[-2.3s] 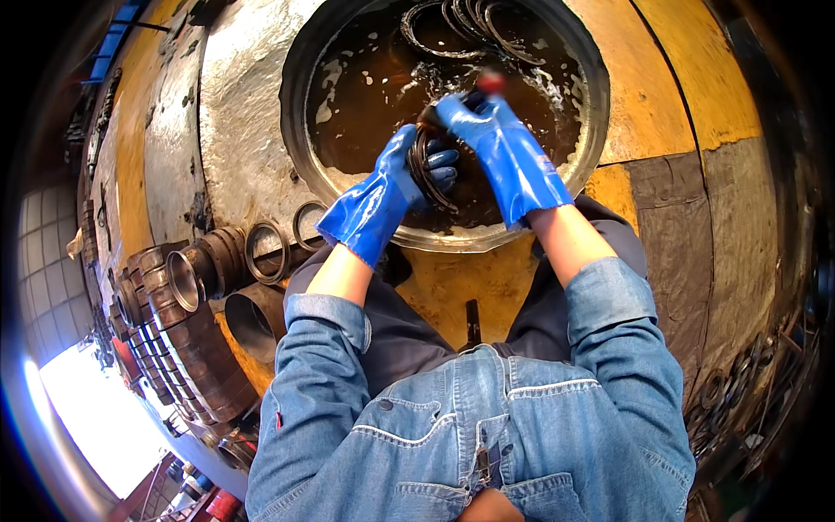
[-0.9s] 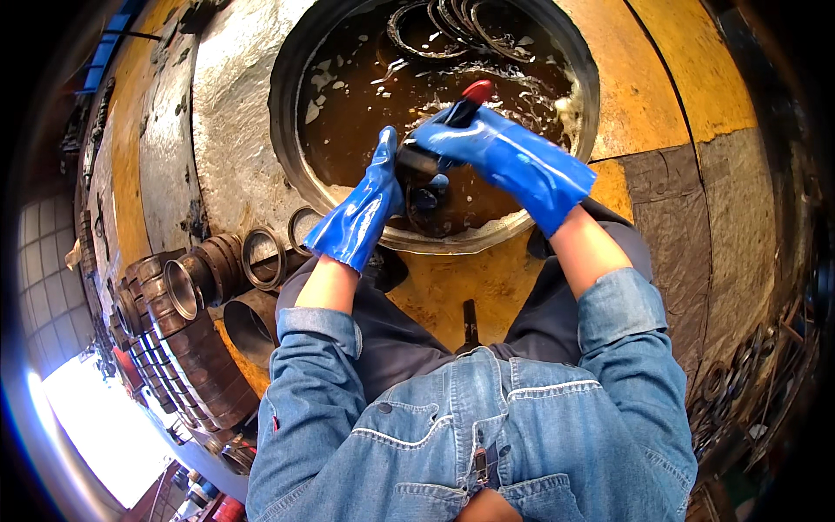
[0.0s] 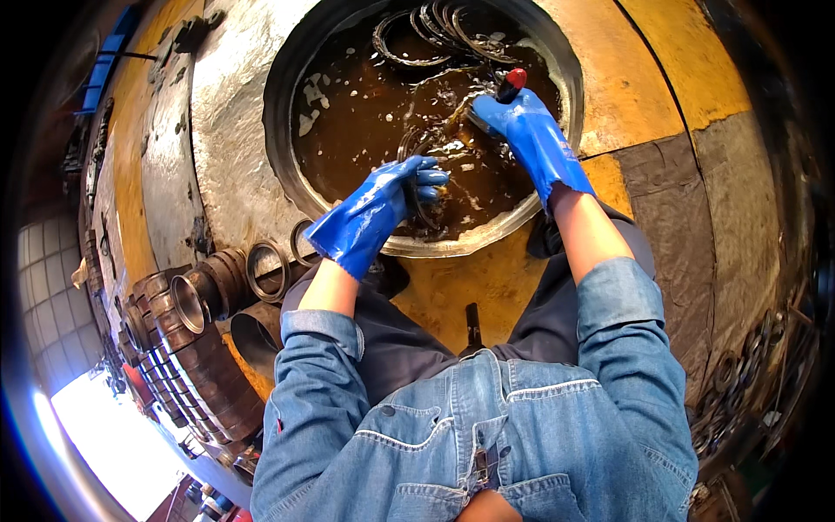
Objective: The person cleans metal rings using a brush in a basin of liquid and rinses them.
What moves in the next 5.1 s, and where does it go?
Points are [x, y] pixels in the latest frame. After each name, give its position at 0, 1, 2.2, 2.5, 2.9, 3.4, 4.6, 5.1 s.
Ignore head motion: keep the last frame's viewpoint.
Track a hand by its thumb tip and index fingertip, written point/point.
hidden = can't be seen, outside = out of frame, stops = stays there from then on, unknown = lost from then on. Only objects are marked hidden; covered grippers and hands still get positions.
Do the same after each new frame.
brush with red-tipped black handle: [498, 99] [462, 113] [458, 110] [460, 107] [505, 89] [436, 117] [507, 84] [423, 127]
bundle of dark metal rings: [419, 180] [418, 185] [413, 173] [418, 173] [427, 161] [406, 181] [431, 154] [391, 183]
left hand: [416, 154]/[436, 158] [420, 177]/[428, 169] [411, 179]/[415, 157] [419, 181]/[427, 160] [438, 148]/[445, 142] [405, 165]/[412, 156] [444, 157]/[449, 144] [398, 170]/[403, 156]
right hand: [479, 104]/[487, 115] [444, 117]/[457, 124] [422, 121]/[432, 129] [445, 110]/[454, 121] [484, 97]/[491, 105] [413, 129]/[418, 137] [495, 93]/[498, 101] [396, 145]/[409, 149]

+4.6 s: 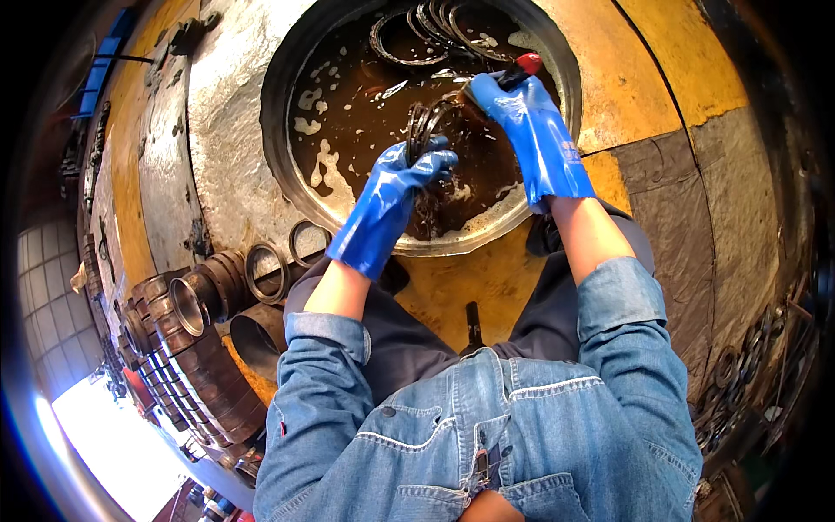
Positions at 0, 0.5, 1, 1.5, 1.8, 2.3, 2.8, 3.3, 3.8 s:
brush with red-tipped black handle: [498, 82] [416, 128] [410, 127] [497, 88] [511, 85] [431, 107] [445, 104] [509, 87] [411, 127]
bundle of dark metal rings: [424, 154] [385, 184] [392, 181] [420, 168] [422, 163] [400, 178] [408, 175] [416, 150] [388, 184]
left hand: [438, 157]/[442, 144] [392, 172]/[397, 157] [403, 176]/[405, 154] [424, 154]/[438, 151] [430, 152]/[442, 153] [405, 171]/[406, 156] [413, 169]/[418, 160] [442, 169]/[438, 154] [393, 172]/[397, 161]
right hand: [487, 91]/[490, 99] [389, 147]/[402, 150] [391, 143]/[399, 152] [477, 96]/[483, 108] [492, 84]/[490, 94] [413, 118]/[420, 125] [432, 111]/[444, 112] [500, 95]/[500, 98] [403, 132]/[414, 142]

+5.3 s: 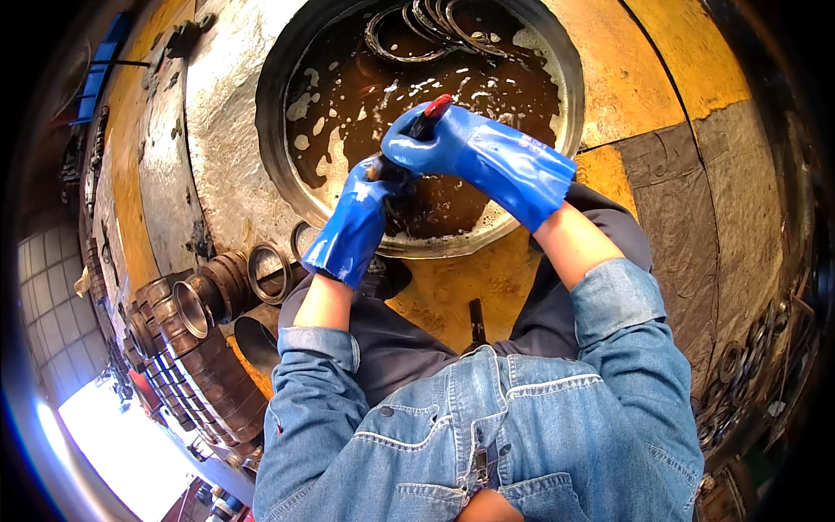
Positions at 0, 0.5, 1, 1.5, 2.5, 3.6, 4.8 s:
brush with red-tipped black handle: [412, 133] [409, 128] [499, 89] [435, 109] [498, 92] [425, 118] [467, 95]
bundle of dark metal rings: [398, 183] [397, 183] [421, 154] [394, 166] [417, 171] [399, 178] [412, 162]
left hand: [401, 164]/[409, 156] [405, 172]/[411, 156] [427, 148]/[437, 142] [400, 159]/[406, 152] [427, 158]/[439, 155] [404, 170]/[411, 169] [409, 168]/[415, 156]
right hand: [393, 150]/[402, 151] [398, 135]/[407, 140] [486, 86]/[491, 95] [408, 121]/[416, 129] [480, 98]/[492, 105] [411, 126]/[428, 135] [418, 105]/[414, 116]

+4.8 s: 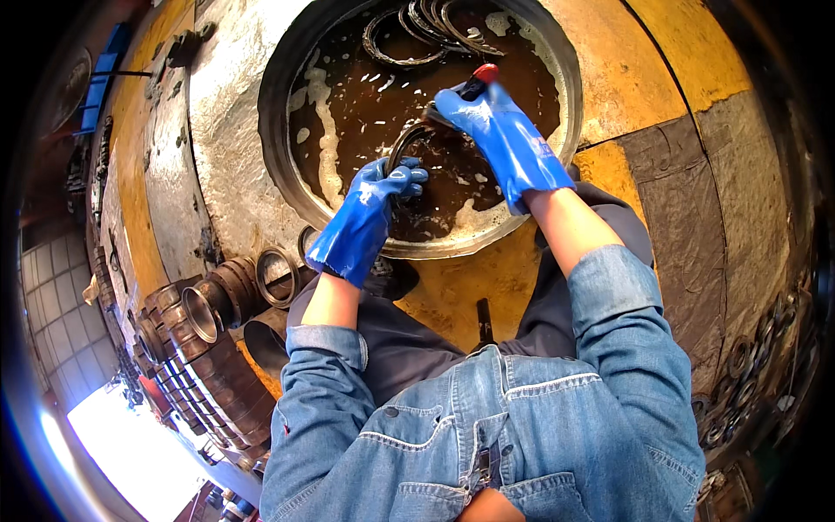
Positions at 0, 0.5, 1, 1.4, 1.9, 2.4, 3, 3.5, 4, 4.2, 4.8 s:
brush with red-tipped black handle: [459, 98] [465, 112] [428, 126] [433, 140] [429, 94] stops
bundle of dark metal rings: [411, 166] [383, 144] [380, 137] [380, 135] [384, 139] [381, 133] [366, 145] [356, 151] [391, 137] [403, 124] [412, 136]
thin silvery metal rings: hidden hidden hidden hidden hidden hidden [385, 124] [433, 82] [421, 77] [414, 79] [431, 57]
left hand: [408, 172]/[414, 160] [358, 141]/[370, 129] [358, 134]/[377, 118] [363, 134]/[377, 120] [337, 139]/[364, 118] [329, 136]/[358, 112] [337, 137]/[354, 120] [317, 122]/[355, 105] [426, 140]/[424, 132] [436, 143]/[437, 139] [399, 143]/[405, 136]
right hand: [414, 109]/[411, 120] [454, 119]/[468, 115] [406, 121]/[409, 111] [427, 150]/[432, 171] [459, 45]/[456, 47] [432, 96]/[444, 96] [413, 83]/[411, 90] [473, 30]/[426, 59] [473, 67]/[429, 69] [478, 95]/[442, 61] [497, 72]/[454, 33]

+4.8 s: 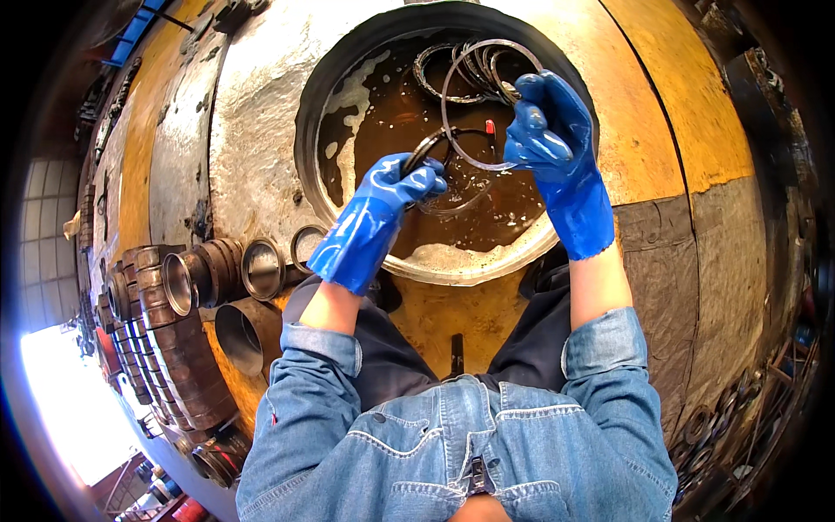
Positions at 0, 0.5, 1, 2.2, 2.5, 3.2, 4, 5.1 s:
bundle of dark metal rings: [444, 167] [415, 163] [401, 129] [425, 137] [422, 139] [400, 142] [426, 136] [449, 141]
thin silvery metal rings: [492, 104] [529, 89] [479, 141] [480, 115] [481, 114] [512, 122] [497, 128] [491, 113]
left hand: [432, 170]/[436, 165] [417, 155]/[420, 153] [330, 128]/[347, 113] [378, 149]/[392, 129] [367, 150]/[386, 125] [346, 141]/[361, 129] [383, 140]/[391, 126] [411, 154]/[408, 131]
right hand: [544, 133]/[515, 89] [571, 77]/[531, 73] [473, 113]/[452, 135] [482, 117]/[481, 124] [486, 116]/[479, 117] [508, 97]/[486, 109] [477, 118]/[469, 122] [511, 106]/[500, 111]

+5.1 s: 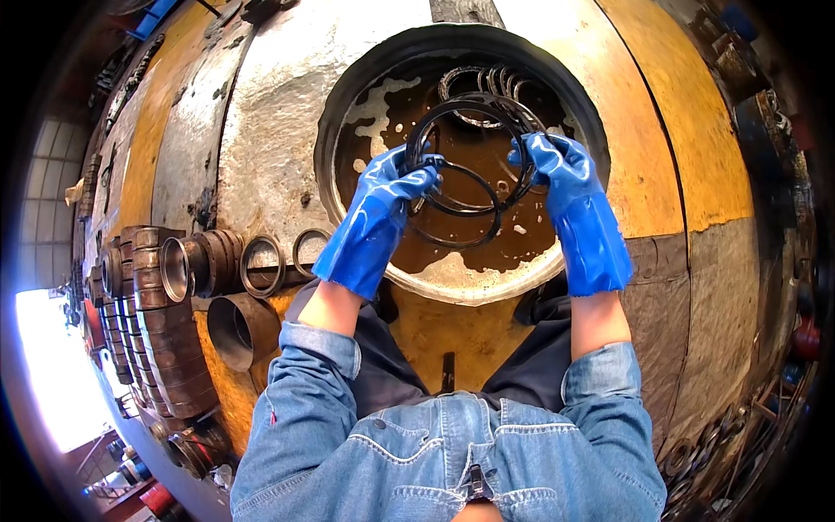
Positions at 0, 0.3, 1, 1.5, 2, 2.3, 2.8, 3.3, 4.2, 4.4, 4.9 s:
bundle of dark metal rings: [467, 163] [444, 159] [369, 134] [254, 371] [245, 353] [240, 335] hidden hidden hidden hidden hidden
thin silvery metal rings: [511, 141] [522, 120] [520, 129] [508, 143] [505, 154] [506, 170] [484, 196] [469, 185] [272, 277] [281, 271] [316, 250]
left hand: [430, 171]/[429, 148] [409, 165]/[413, 143] [307, 149]/[324, 116] [230, 351]/[237, 348] [258, 369]/[253, 363] [245, 384]/[247, 371] [244, 225]/[248, 197] [444, 177]/[437, 165] [254, 263]/[266, 260] [273, 254]/[283, 253] [326, 264]/[328, 265]
right hand: [532, 136]/[520, 140] [574, 127]/[558, 131] [550, 130]/[541, 127] [543, 150]/[536, 139] [547, 156]/[539, 147] [541, 170]/[535, 160] [512, 186]/[501, 182] [503, 193]/[490, 188] [472, 263]/[473, 247] [474, 268]/[476, 252] [478, 274]/[472, 259]

